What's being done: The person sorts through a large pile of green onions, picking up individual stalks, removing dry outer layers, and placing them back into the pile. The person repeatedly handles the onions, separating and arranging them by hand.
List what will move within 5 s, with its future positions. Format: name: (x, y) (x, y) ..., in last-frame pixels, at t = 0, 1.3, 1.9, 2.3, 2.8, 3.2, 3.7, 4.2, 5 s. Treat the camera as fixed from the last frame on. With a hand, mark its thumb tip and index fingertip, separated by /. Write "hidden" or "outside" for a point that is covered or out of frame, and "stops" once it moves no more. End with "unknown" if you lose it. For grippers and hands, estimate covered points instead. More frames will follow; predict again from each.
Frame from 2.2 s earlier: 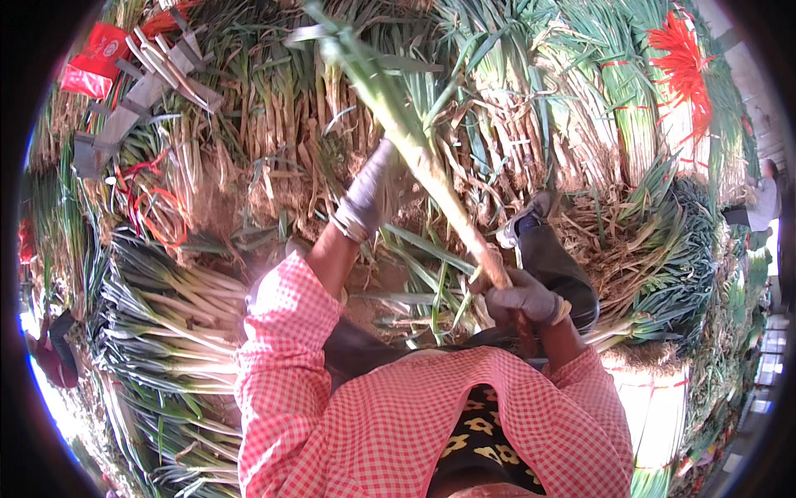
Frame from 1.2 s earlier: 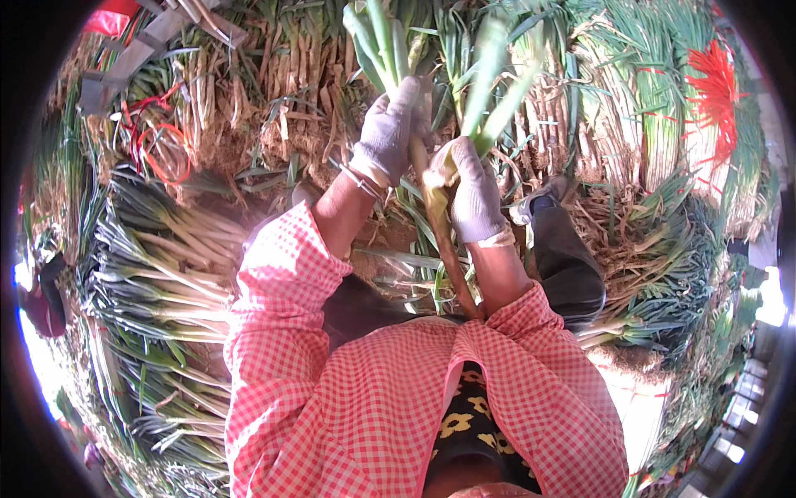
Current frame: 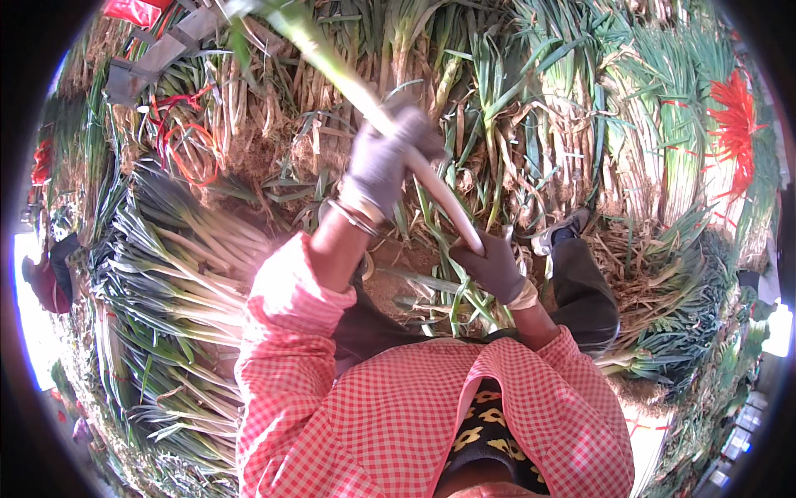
green onion with slender white stalk: (383, 122) (433, 130) (472, 144) (343, 165) (371, 162) (357, 144) (427, 180) (429, 182) (437, 200)
green onion with branching leaves: (493, 143) (493, 143) (493, 143) (493, 143) (493, 143) (495, 129) (553, 169) (480, 207) (487, 216)
left hand: (412, 103)/(414, 102) (440, 156)/(448, 158) (430, 156)/(441, 156) (307, 94)/(322, 87) (377, 142)/(384, 139) (373, 141)/(377, 133) (451, 137)/(443, 131) (452, 125)/(453, 131) (456, 132)/(462, 137)
right hand: (453, 249)/(458, 253) (470, 262)/(459, 262) (501, 270)/(490, 243) (482, 290)/(480, 285) (483, 186)/(485, 186) (481, 163)/(481, 162) (539, 209)/(512, 219) (456, 156)/(467, 178) (518, 171)/(495, 181)

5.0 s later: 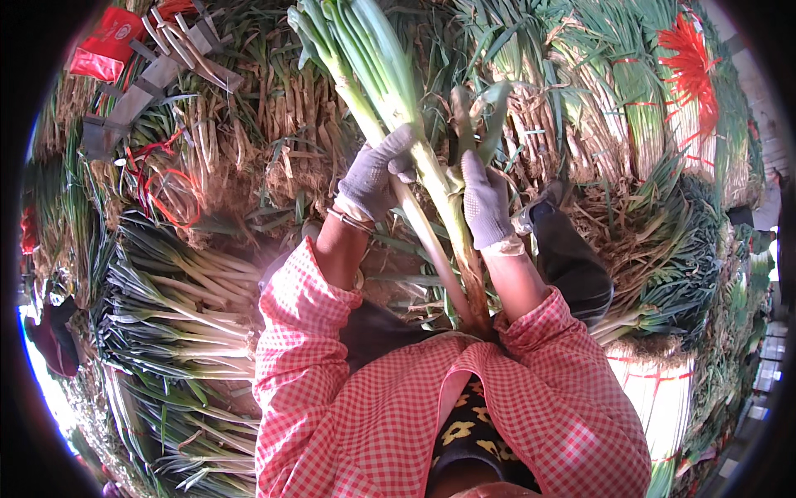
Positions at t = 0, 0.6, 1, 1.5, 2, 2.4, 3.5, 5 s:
green onion with slender white stalk: (400, 189) (322, 179) (306, 168) (347, 193) (359, 196) (376, 204) (369, 176) (209, 329)
green onion with branching leaves: (432, 177) (345, 158) (311, 132) (366, 171) (398, 183) (421, 194) (389, 175) (212, 317)
left hand: (405, 124)/(413, 128) (278, 116)/(307, 111) (300, 111)/(310, 112) (359, 120)/(359, 117) (367, 119)/(378, 131) (391, 131)/(399, 141) (341, 111)/(352, 109) (169, 280)/(152, 290)
right hand: (472, 149)/(454, 164) (484, 265)/(485, 265) (475, 224)/(474, 217) (418, 239)/(434, 237) (439, 226)/(425, 241) (477, 270)/(483, 268) (470, 278)/(451, 285) (456, 264)/(460, 247)

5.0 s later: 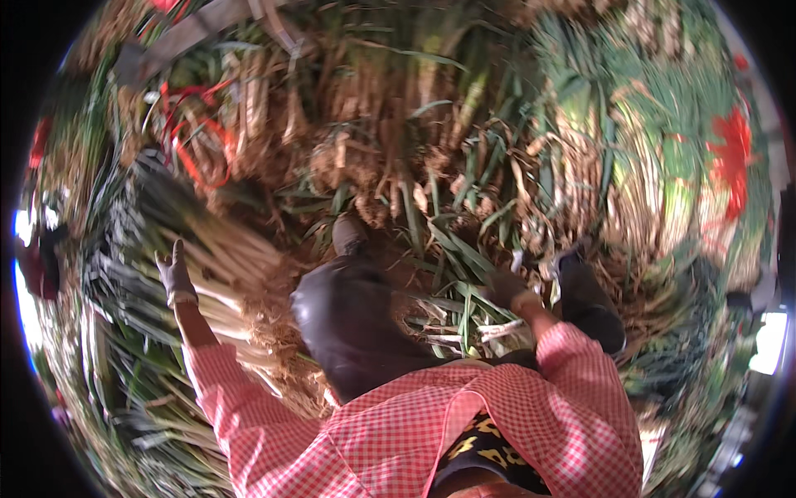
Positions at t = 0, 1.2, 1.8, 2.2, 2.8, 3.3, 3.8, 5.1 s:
thick green onion: (468, 110) (488, 167) (503, 210) (504, 235) (481, 260) (468, 238) (462, 212) (320, 169)
left hand: (179, 243)/(157, 248) (477, 296)/(488, 257) (509, 157)/(508, 153) (517, 212)/(509, 201) (500, 272)/(496, 251) (500, 294)/(499, 281) (481, 158)/(468, 149) (236, 84)/(266, 84)
right hand: (483, 295)/(489, 279) (489, 210)/(470, 210) (528, 311)/(503, 300) (540, 223)/(528, 238) (499, 255)/(489, 244) (449, 197)/(460, 209) (500, 181)/(488, 184) (535, 330)/(541, 322)

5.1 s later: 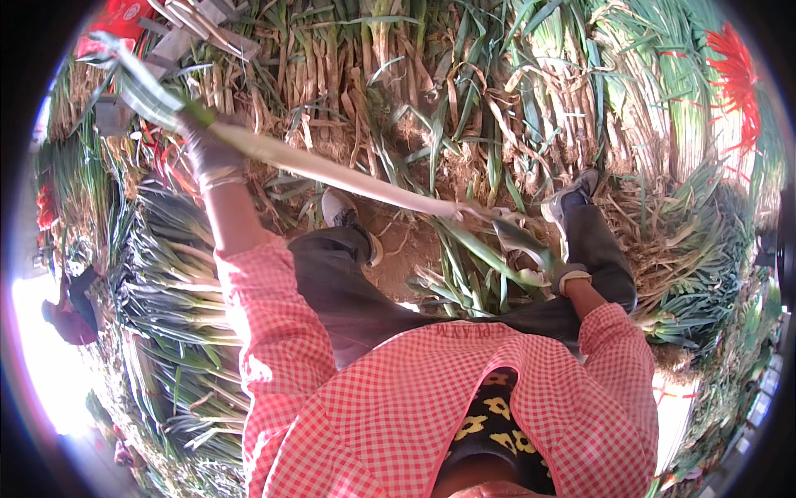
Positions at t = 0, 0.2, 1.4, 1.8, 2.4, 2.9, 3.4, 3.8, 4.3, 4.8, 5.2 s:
thick green onion: (280, 156) (267, 153) (434, 120) (447, 169) (401, 163) (316, 142) (288, 202) (231, 182) (533, 53) (640, 334) (640, 334)
left hand: (175, 114)/(206, 101) (169, 124)/(198, 117) (464, 145)/(475, 146) (479, 194)/(487, 202) (440, 184)/(474, 179) (422, 172)/(429, 136) (364, 191)/(366, 153) (236, 151)/(246, 88) (703, 217)/(702, 164) (485, 115)/(474, 98) (430, 154)/(422, 143)
right hand: (541, 279)/(548, 270) (515, 239)/(520, 206) (494, 285)/(509, 276) (527, 297)/(500, 317) (490, 327)/(486, 304) (463, 198)/(461, 202) (495, 210)/(503, 214) (514, 219)/(518, 213) (548, 260)/(547, 242) (618, 331)/(619, 338) (583, 140)/(597, 136)

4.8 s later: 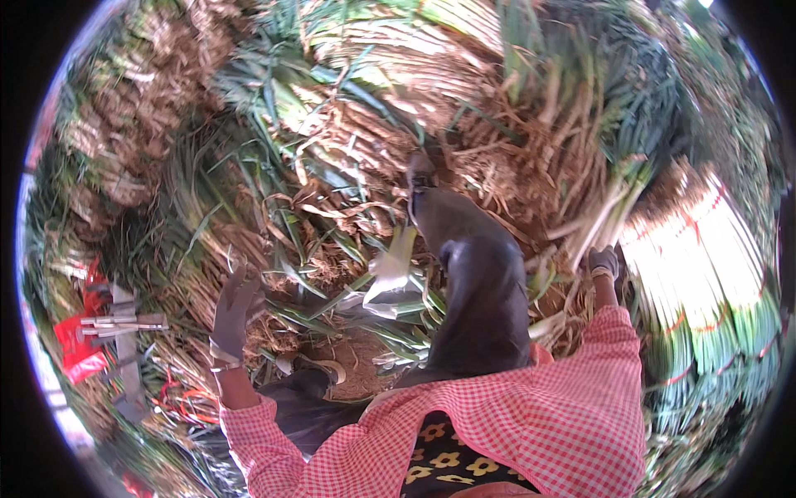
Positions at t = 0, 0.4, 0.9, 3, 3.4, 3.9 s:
bunch of unpeeled green onions: (342, 131) (342, 131) (311, 143) hidden hidden hidden
green onion with long broad leaves: hidden hidden hidden (244, 328) (230, 365) (247, 332)
left hand: (245, 286)/(244, 270) (275, 312)/(274, 301) (285, 339)/(281, 320) (201, 322)/(207, 302) (169, 352)/(174, 326) (182, 328)/(191, 302)
right hand: (590, 236)/(599, 236) (385, 146)/(396, 124) (327, 175)/(331, 152) (233, 309)/(251, 319) (352, 280)/(370, 285) (260, 348)/(275, 334)

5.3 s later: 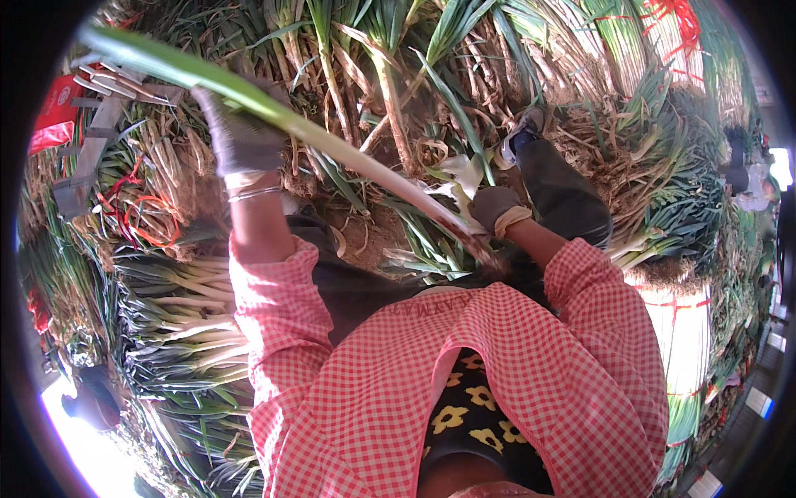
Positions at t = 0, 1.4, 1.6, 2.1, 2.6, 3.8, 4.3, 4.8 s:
green onion with long broad leaves: (317, 137) (316, 157) (301, 157) (269, 143) (249, 157) (309, 139) (345, 160) (357, 169)
green onion with fanned leaves and brown stalk: hidden hidden hidden hidden hidden (427, 58) (392, 115) (400, 124)
left hand: (188, 92)/(242, 61) (280, 91)/(288, 83) (251, 90)/(255, 90) (219, 91)/(224, 91) (219, 100)/(226, 101) (295, 76)/(297, 82) (335, 73)/(353, 71) (357, 75)/(369, 82)
right hand: (474, 206)/(483, 210) (420, 256)/(427, 246) (445, 247)/(451, 242) (409, 233)/(411, 215) (456, 259)/(457, 263) (445, 125)/(446, 141) (385, 120)/(404, 125) (421, 103)/(415, 126)

